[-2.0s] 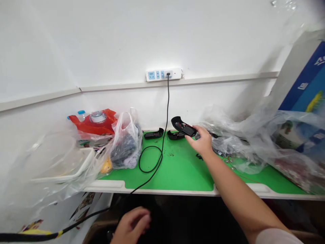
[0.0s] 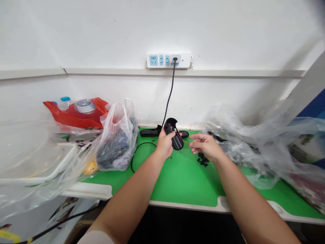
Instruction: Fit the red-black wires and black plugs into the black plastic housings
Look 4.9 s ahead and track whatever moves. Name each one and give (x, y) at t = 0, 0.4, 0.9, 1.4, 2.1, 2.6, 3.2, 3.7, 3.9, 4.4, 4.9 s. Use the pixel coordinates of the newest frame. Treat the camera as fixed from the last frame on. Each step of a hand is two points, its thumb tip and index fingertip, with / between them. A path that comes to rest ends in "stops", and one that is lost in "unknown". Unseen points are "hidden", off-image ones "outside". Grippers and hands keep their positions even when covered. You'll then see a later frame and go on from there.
black plastic housing with red-black wires: (174, 134) (191, 149) (192, 144) (181, 139) stops
small black plug: hidden hidden hidden hidden (197, 138) (192, 138) (190, 140) (190, 140) (189, 139) (186, 139) hidden
left hand: (176, 133)/(172, 127) (192, 147)/(194, 143) (194, 146)/(191, 134) (184, 137)/(181, 132) (188, 138)/(185, 135) (187, 139)/(183, 133) (187, 139)/(182, 132) (187, 140)/(182, 129) (187, 139)/(181, 127) (184, 139)/(178, 125) (184, 139)/(179, 126)
right hand: (190, 144)/(190, 138) (199, 131)/(190, 131) (204, 129)/(198, 129) (200, 145)/(198, 147) (194, 140)/(195, 141) (195, 139)/(192, 135) (192, 140)/(190, 138) (191, 139)/(190, 139) (190, 139)/(189, 138) (186, 143)/(182, 146) (186, 144)/(181, 147)

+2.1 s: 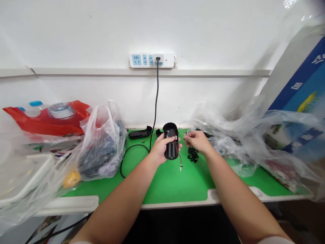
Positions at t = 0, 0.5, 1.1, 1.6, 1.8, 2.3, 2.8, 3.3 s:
black plastic housing with red-black wires: (171, 141) (170, 143) (169, 143) (170, 143) (170, 143) (168, 141) (169, 142) (173, 148)
small black plug: (186, 137) (181, 138) (178, 140) (178, 140) (177, 139) (175, 139) hidden hidden
left hand: (176, 138)/(174, 135) (176, 139)/(172, 133) (175, 139)/(170, 132) (176, 139)/(170, 129) (176, 139)/(169, 128) (173, 139)/(166, 126) (173, 140)/(167, 127) (180, 146)/(179, 135)
right hand: (183, 139)/(184, 140) (183, 138)/(180, 135) (180, 139)/(179, 138) (179, 139)/(179, 138) (178, 139)/(177, 137) (174, 143)/(171, 147) (175, 144)/(171, 147) (183, 134)/(178, 126)

